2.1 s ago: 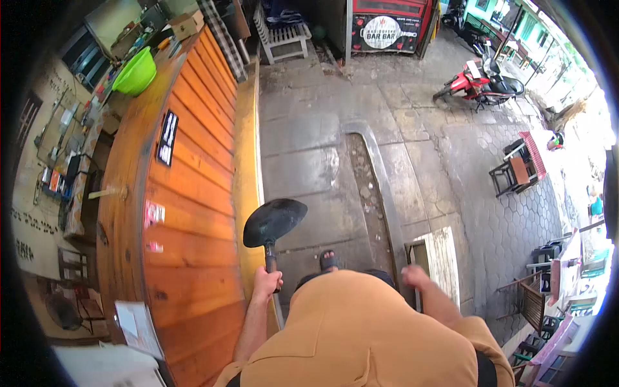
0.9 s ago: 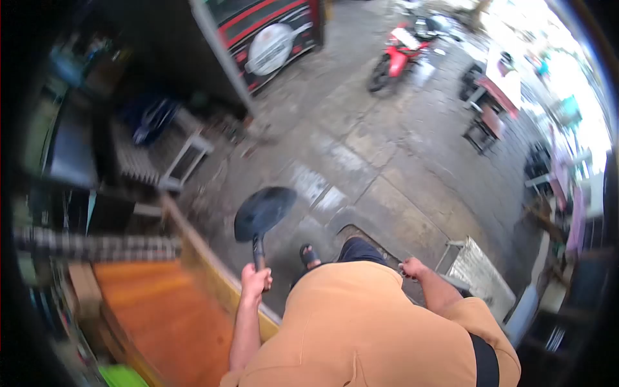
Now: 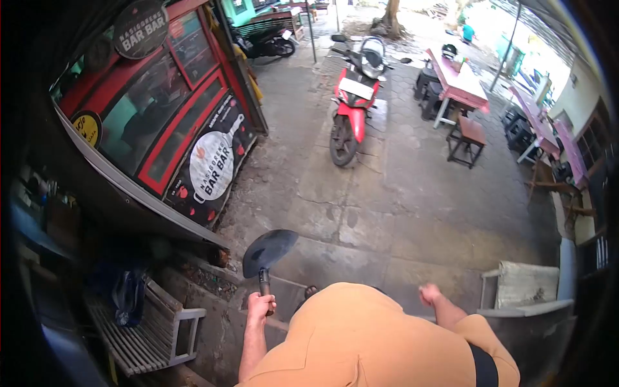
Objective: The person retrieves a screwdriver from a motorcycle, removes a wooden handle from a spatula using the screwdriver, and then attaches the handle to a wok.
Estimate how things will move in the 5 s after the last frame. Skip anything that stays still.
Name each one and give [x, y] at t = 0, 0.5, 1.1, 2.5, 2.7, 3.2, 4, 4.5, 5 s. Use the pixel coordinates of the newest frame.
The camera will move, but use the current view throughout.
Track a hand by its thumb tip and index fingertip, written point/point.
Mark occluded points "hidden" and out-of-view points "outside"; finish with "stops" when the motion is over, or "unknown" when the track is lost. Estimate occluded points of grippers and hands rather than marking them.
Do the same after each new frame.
black wok with wooden handle: [268, 255] [262, 172] [273, 104] [309, 42] [320, 34] [336, 24] [334, 38] [318, 39] [332, 40]
small motorcycle key: hidden hidden hidden hidden hidden [354, 58] [358, 42] [372, 42] [372, 38]
left hand: [272, 296]/[268, 297] [260, 197]/[259, 196] [270, 115]/[269, 115] [305, 48]/[304, 48] [314, 40]/[313, 40] [327, 28]/[328, 29] [329, 38]/[328, 37] [318, 40]/[318, 40] [328, 43]/[327, 42]
right hand: [419, 289]/[419, 297] [357, 212]/[356, 216] [334, 117]/[333, 120] [359, 83]/[357, 80] [353, 69]/[350, 69] [354, 59]/[351, 59] [355, 42]/[355, 43] [373, 41]/[375, 43] [370, 38]/[369, 39]

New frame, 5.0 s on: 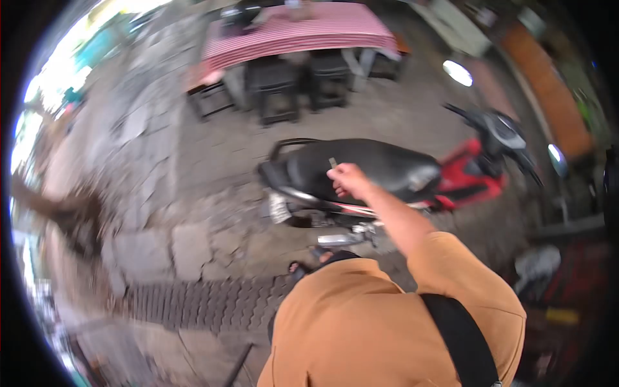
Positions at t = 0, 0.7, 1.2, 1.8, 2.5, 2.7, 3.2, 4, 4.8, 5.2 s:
black wok with wooden handle: [290, 332] [271, 268] hidden hidden [339, 285] [338, 291] [339, 302] [324, 331] [289, 309] [294, 289]
black motorcycle seat: [360, 169] [360, 169] [360, 169] [360, 169] [360, 169] [360, 169] [360, 169] [359, 166] [465, 110] [491, 124]
small motorcycle key: [333, 164] [486, 194] [489, 176] [488, 173] [483, 170] [481, 172] [483, 170] hidden hidden hidden
left hand: [276, 340]/[278, 343] [259, 283]/[261, 288] [309, 286]/[313, 290] [325, 288]/[328, 292] [333, 303]/[335, 307] [333, 306]/[335, 308] [338, 316]/[338, 319] [327, 340]/[328, 343] [291, 325]/[290, 328] [289, 311]/[291, 312]
right hand: [330, 172]/[335, 177] [486, 195]/[484, 194] [487, 175]/[487, 174] [486, 173]/[487, 172] [489, 175]/[485, 171] [488, 175]/[486, 171] [488, 170]/[480, 168] [312, 190]/[297, 173] [488, 83]/[490, 64] [478, 140]/[487, 127]

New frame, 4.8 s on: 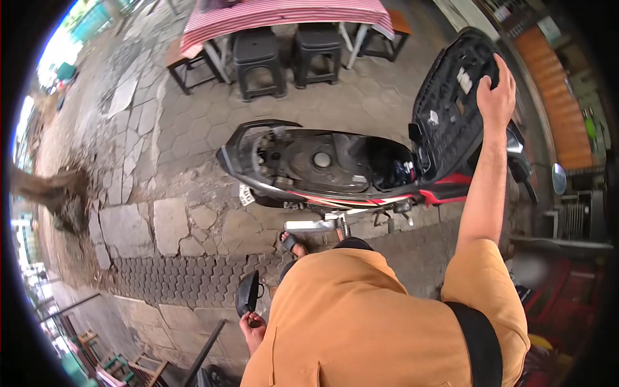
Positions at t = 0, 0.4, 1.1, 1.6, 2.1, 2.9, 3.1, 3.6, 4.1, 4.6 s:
black wok with wooden handle: [249, 296] [250, 278] [276, 303] [326, 306] [399, 294] [383, 260] [386, 261] [392, 265] stops
blue-handled screwdriver: hidden hidden [404, 174] [430, 298] [424, 330] [396, 269] [398, 265] [400, 264] [398, 269] [398, 269]
black motorcycle seat: [457, 104] [488, 124] [488, 124] [488, 124] [488, 124] hidden hidden hidden hidden hidden
left hand: [249, 312]/[248, 314] [243, 301]/[246, 302] [289, 332]/[290, 331] [320, 343]/[322, 339] [382, 331]/[381, 329] [365, 283]/[365, 279] [366, 275]/[367, 268] [371, 267]/[371, 265] [371, 275]/[373, 271] [371, 272]/[372, 269]
right hand: [489, 76]/[496, 54] [469, 141]/[482, 128] [398, 173]/[400, 171] [426, 297]/[429, 295] [423, 332]/[424, 331] [402, 267]/[400, 267] stops

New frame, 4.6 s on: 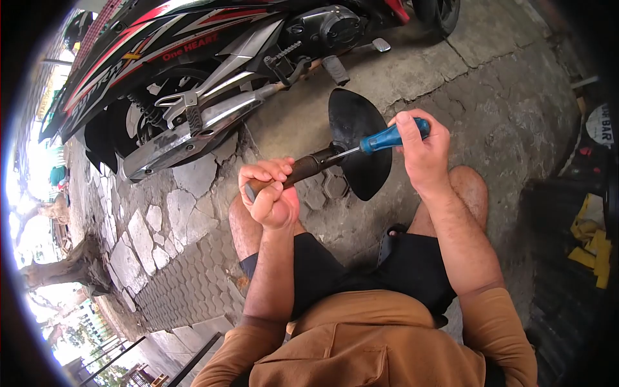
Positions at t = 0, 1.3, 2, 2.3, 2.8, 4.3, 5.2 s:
black wok with wooden handle: [354, 146] [340, 139] [339, 143] [338, 142] [335, 144] [290, 175] [315, 157]
blue-handled screwdriver: [379, 141] [364, 136] [362, 139] [361, 139] [355, 142] [366, 164] [355, 161]
left hand: [275, 190]/[264, 176] [263, 180]/[253, 168] [261, 183]/[251, 171] [261, 182]/[250, 170] [262, 187]/[252, 175] [272, 194]/[259, 192] [265, 194]/[253, 185]
right hand: [396, 115]/[392, 125] [386, 110]/[382, 121] [378, 113]/[377, 124] [379, 113]/[377, 124] [366, 129]/[370, 133] [390, 160]/[386, 153] [379, 155]/[374, 142]

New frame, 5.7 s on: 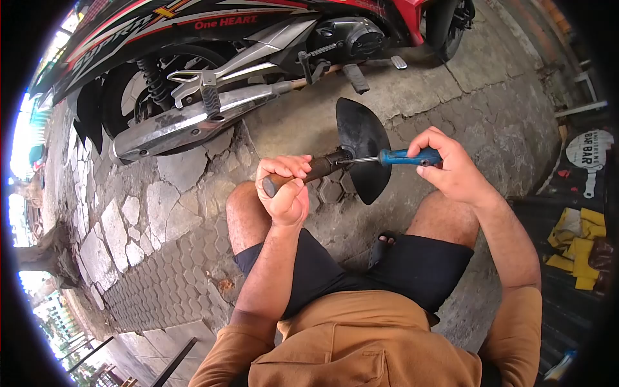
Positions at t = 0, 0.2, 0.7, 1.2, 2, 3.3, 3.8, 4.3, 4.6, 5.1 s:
black wok with wooden handle: [359, 152] [359, 152] [357, 154] [356, 155] hidden [363, 139] [367, 140] [367, 154] [370, 151] [360, 150]
blue-handled screwdriver: [390, 158] [390, 160] [390, 162] [389, 160] [392, 171] [352, 150] [359, 161] [421, 161] [408, 199] [430, 129]
right hand: [416, 154]/[410, 142] [422, 153]/[415, 155] [419, 163]/[415, 157] [418, 164]/[414, 155] [406, 164]/[405, 166] [348, 166]/[358, 168] [359, 170]/[358, 160] [412, 169]/[415, 171] [401, 203]/[403, 207] [428, 142]/[425, 140]

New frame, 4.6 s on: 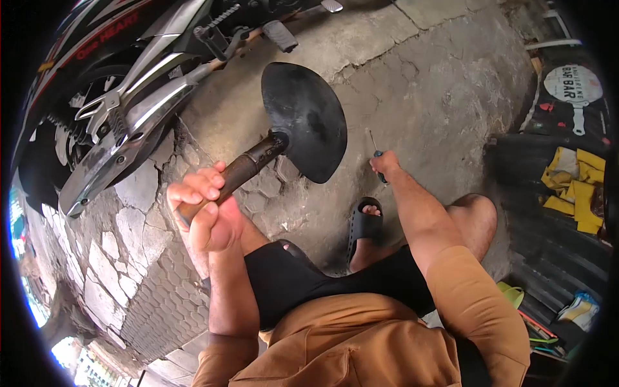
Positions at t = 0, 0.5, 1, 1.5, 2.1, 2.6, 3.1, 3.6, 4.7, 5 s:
black wok with wooden handle: [301, 126] [284, 131] [277, 135] [283, 135] [287, 141] stops
blue-handled screwdriver: [378, 157] [384, 75] [317, 151] [319, 150] [325, 162] [332, 164] [336, 156] [336, 158] [334, 160] [338, 164]
right hand: [371, 162]/[375, 166] [385, 93]/[381, 90] [343, 158]/[336, 140] [342, 153]/[341, 145] [346, 165]/[351, 158] [371, 117]/[348, 142] [358, 157]/[349, 137] [372, 160]/[368, 147] [370, 157]/[360, 140] [357, 157]/[373, 167]

